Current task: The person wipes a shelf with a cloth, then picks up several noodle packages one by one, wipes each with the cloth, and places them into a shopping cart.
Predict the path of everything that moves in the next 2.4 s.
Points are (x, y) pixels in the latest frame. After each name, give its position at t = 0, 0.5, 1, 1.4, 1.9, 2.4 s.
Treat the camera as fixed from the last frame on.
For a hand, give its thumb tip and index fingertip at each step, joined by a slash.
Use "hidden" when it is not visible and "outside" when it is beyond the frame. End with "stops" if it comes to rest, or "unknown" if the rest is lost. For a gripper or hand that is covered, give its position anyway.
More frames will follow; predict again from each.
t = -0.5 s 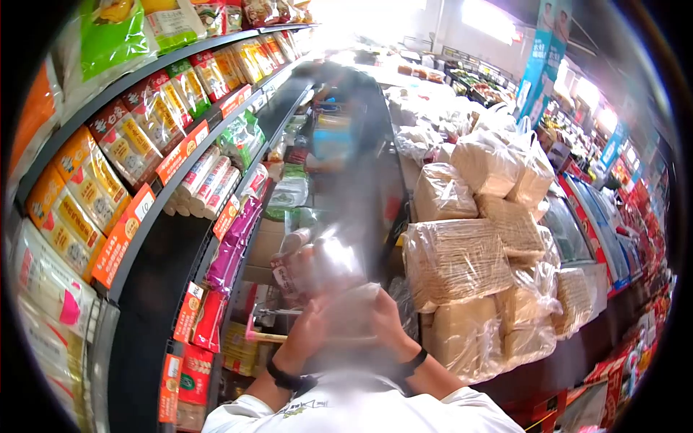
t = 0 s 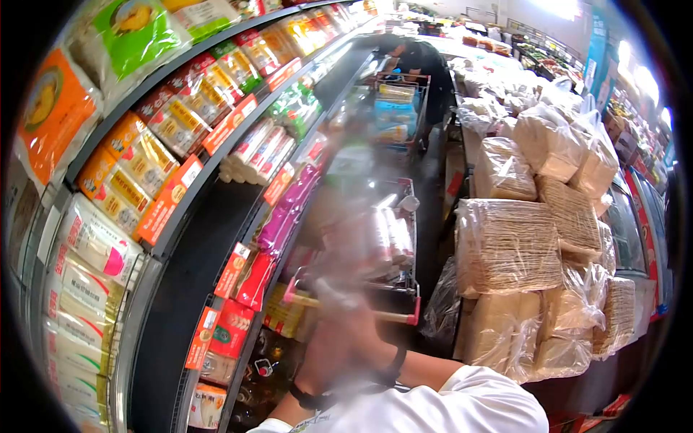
white cloth: (338, 297) (254, 339) (250, 332) (263, 318) (261, 322) (273, 301)
left hand: (328, 322)/(340, 311) (245, 342)/(248, 335) (237, 334)/(238, 330) (248, 319)/(245, 315) (250, 326)/(248, 322) (262, 304)/(257, 299)
right hand: (334, 303)/(334, 308) (266, 353)/(269, 343) (316, 298)/(323, 286) (302, 198)/(304, 195) (321, 175)/(324, 178) (328, 224)/(330, 221)

